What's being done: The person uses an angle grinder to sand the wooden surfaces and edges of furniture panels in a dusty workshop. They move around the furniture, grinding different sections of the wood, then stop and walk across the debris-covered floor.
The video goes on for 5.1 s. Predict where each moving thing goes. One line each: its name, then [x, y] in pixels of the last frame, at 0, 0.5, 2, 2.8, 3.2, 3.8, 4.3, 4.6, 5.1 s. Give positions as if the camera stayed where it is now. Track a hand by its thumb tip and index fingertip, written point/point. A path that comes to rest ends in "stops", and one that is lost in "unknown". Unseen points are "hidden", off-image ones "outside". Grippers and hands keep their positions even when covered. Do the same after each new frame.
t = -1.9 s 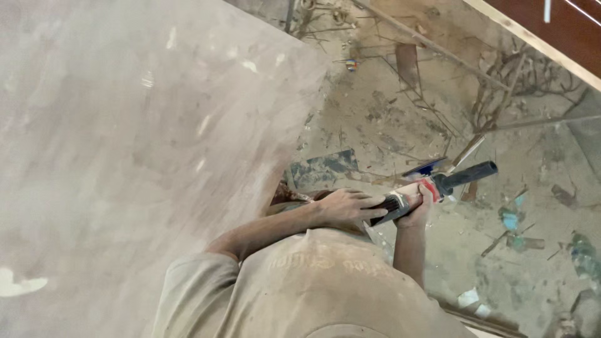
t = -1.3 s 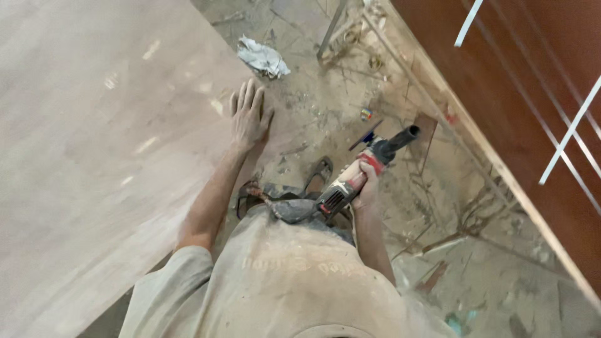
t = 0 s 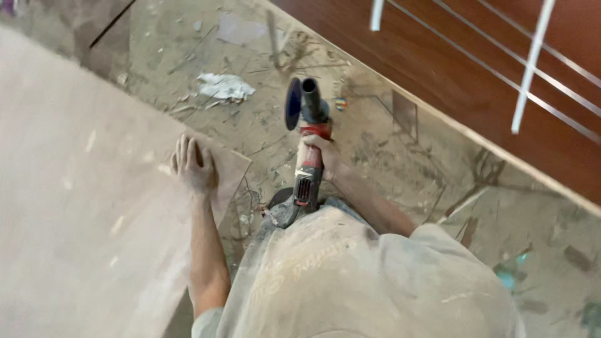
red and black angle grinder with blue sanding disc: [314, 133] [363, 204] [236, 37] outside outside outside outside outside outside
left hand: [206, 148]/[195, 139] [218, 146]/[211, 137] [190, 123]/[159, 132] outside outside outside outside outside outside
right hand: [307, 140]/[304, 142] [353, 206]/[347, 206] [233, 44]/[229, 44] outside outside outside outside outside outside

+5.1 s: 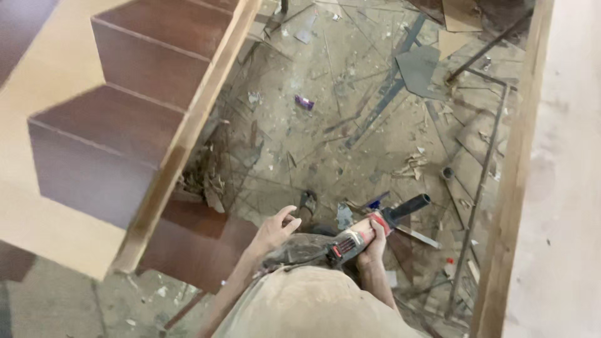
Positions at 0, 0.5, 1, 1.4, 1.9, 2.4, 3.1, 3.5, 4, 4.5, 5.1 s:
red and black angle grinder with blue sanding disc: [378, 223] [405, 80] outside outside outside outside outside outside outside outside outside
left hand: [299, 222]/[295, 207] [302, 84]/[297, 81] outside outside outside outside outside outside outside outside outside
right hand: [375, 220]/[373, 215] [403, 75]/[392, 81] outside outside outside outside outside outside outside outside outside

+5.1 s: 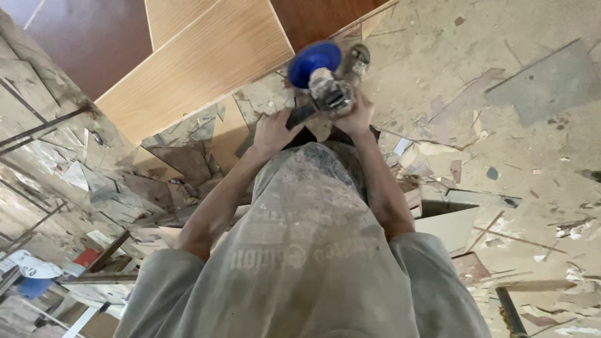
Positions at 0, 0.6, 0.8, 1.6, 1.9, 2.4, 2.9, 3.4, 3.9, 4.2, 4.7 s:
red and black angle grinder with blue sanding disc: [332, 99] [332, 90] [315, 92] [271, 120] [300, 103] [229, 131] [185, 149] [238, 133] [185, 152] [173, 178] [156, 152]
left hand: [304, 125]/[292, 112] [298, 117]/[287, 97] [283, 116]/[271, 97] [247, 144]/[237, 127] [270, 123]/[262, 103] [213, 147]/[206, 130] [172, 170]/[163, 158] [216, 143]/[210, 124] [169, 168]/[162, 153] [139, 187]/[140, 168] [118, 134]/[124, 127]
right hand: [326, 105]/[346, 80] [315, 96]/[338, 76] [301, 97]/[319, 81] [270, 127]/[284, 114] [288, 109]/[307, 100] [215, 139]/[229, 122] [189, 157]/[190, 140] [220, 138]/[238, 132] [175, 157]/[187, 145] [174, 176]/[185, 172] [147, 147]/[165, 153]

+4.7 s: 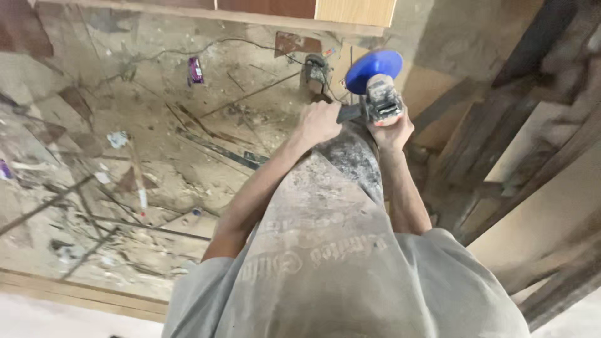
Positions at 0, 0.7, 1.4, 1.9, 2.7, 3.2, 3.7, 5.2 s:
red and black angle grinder with blue sanding disc: [383, 103] [337, 85] [297, 76] [319, 67] [308, 72] [215, 61] [126, 48] [5, 34]
left hand: [336, 123]/[334, 113] [295, 86]/[293, 78] [256, 78]/[254, 70] [278, 73]/[279, 58] [264, 75]/[266, 60] [172, 66]/[171, 51] [101, 61]/[96, 50] outside
right hand: [370, 109]/[392, 98] [323, 84]/[347, 78] [283, 89]/[304, 77] [338, 76]/[334, 61] [294, 71]/[318, 64] [198, 63]/[228, 55] [127, 59]/[149, 41] [8, 47]/[28, 36]

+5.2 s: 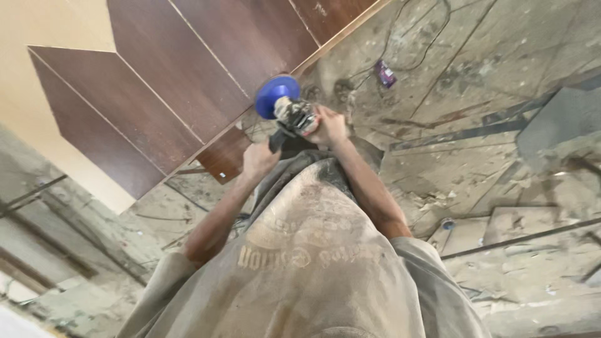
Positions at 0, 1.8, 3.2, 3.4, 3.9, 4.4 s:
red and black angle grinder with blue sanding disc: [297, 116] [281, 139] [197, 191] [215, 177] [278, 150] [208, 182]
left hand: [286, 141]/[277, 133] [250, 158]/[247, 147] [184, 210]/[179, 201] [202, 198]/[195, 184] [248, 158]/[244, 146] [194, 203]/[187, 193]
right hand: [302, 126]/[313, 104] [294, 140]/[288, 136] [203, 198]/[204, 186] [222, 184]/[222, 171] [270, 149]/[277, 139] [204, 184]/[212, 168]

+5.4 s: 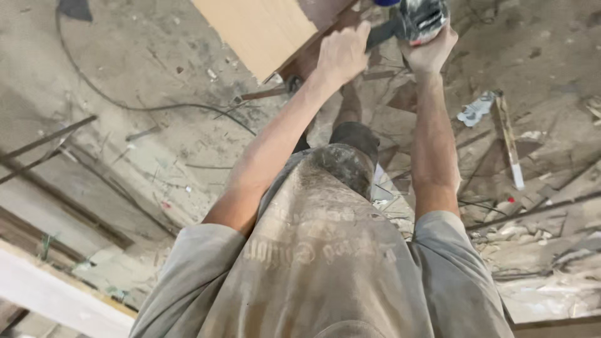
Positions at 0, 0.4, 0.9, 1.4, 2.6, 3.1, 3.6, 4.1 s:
red and black angle grinder with blue sanding disc: [423, 21] [311, 96] [375, 74] [312, 96] [221, 154] [175, 112] [198, 98] [219, 152]
left hand: [367, 51]/[369, 22] [290, 129]/[280, 109] [331, 99]/[331, 77] [287, 129]/[278, 108] [91, 7]/outside [105, 21]/[132, 23] [168, 50]/[191, 45] [164, 79]/[192, 80]
right hand: [399, 27]/[419, 9] [326, 76]/[318, 69] [371, 76]/[378, 59] [334, 78]/[321, 77] [210, 145]/[217, 148] [157, 96]/[160, 105] [181, 84]/[206, 106] [221, 143]/[233, 148]

